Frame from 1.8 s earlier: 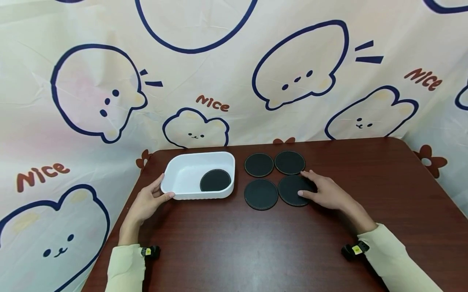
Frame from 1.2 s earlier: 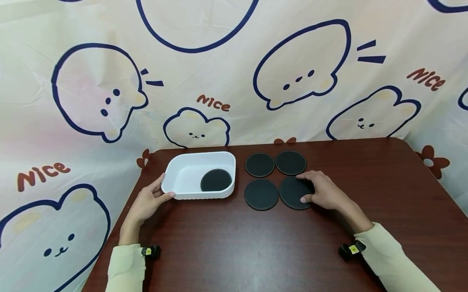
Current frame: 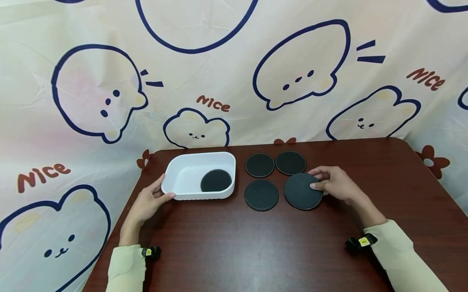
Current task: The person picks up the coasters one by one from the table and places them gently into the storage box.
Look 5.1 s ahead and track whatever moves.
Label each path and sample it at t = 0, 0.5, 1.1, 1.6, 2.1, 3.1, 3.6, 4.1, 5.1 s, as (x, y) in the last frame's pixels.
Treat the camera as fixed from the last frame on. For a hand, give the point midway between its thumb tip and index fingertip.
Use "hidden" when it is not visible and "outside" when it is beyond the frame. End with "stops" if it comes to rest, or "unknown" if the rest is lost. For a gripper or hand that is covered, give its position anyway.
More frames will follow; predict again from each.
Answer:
round black coaster: (303, 191) (309, 180) (318, 172) (321, 168) (317, 166) (289, 160) (273, 161) (260, 161) (238, 164)
right hand: (304, 180) (313, 171) (324, 165) (329, 163) (325, 162) (297, 155) (282, 156) (270, 155) (247, 157)

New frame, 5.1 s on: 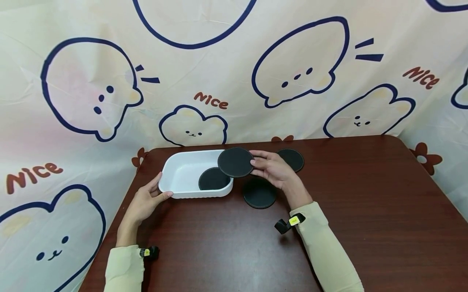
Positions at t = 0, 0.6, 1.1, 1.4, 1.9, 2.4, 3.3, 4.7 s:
round black coaster: (236, 162) (223, 163) (216, 168) (216, 170) (216, 174) (216, 179) stops
right hand: (246, 156) (233, 157) (225, 160) (223, 162) (219, 164) (224, 162) (266, 161) (298, 157)

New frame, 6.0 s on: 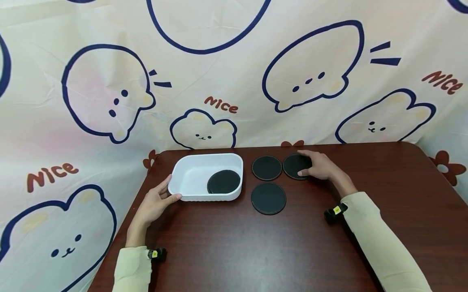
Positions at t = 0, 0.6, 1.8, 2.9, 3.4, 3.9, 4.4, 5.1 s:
round black coaster: (298, 166) (300, 165) (313, 163) (315, 164) (308, 164) (298, 161) (287, 161) (268, 165)
right hand: (293, 161) (298, 160) (320, 158) (322, 159) (316, 159) (305, 157) (294, 157) (276, 158)

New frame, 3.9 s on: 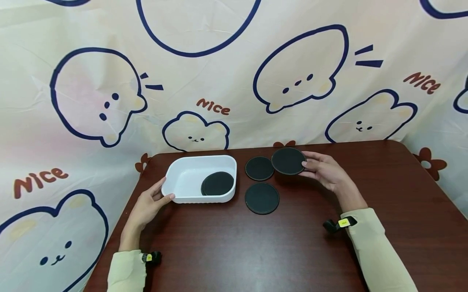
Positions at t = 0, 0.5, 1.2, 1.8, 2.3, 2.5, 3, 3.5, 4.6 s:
round black coaster: (289, 161) (278, 161) (260, 164) (246, 167) (231, 169) (225, 170) (214, 171) (215, 177) (218, 184)
right hand: (297, 156) (286, 157) (268, 159) (255, 161) (240, 163) (234, 164) (223, 165) (221, 169) (233, 167)

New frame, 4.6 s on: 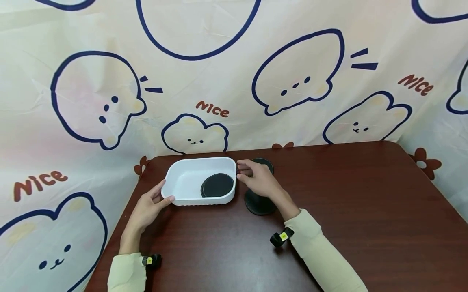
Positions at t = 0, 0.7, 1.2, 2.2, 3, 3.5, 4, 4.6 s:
round black coaster: (262, 166) (262, 166) (262, 166) (262, 166) (259, 170) (262, 169) (269, 168) (275, 164)
right hand: (232, 168) (262, 166) (269, 163) (258, 161) (255, 165) (260, 161) (271, 161) (281, 159)

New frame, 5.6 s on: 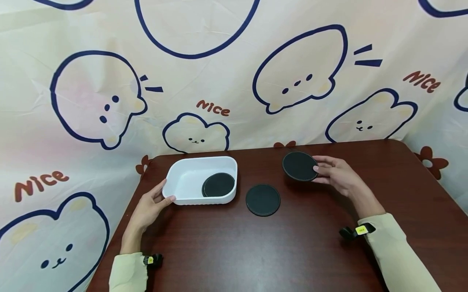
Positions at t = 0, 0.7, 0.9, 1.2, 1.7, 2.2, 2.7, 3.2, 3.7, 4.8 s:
round black coaster: (301, 166) (306, 171) (309, 172) (310, 172) (307, 171) (298, 172) (288, 171) (276, 170) (262, 170) (235, 170)
right hand: (308, 162) (314, 166) (316, 167) (316, 167) (314, 167) (306, 167) (296, 166) (285, 165) (270, 164) (244, 164)

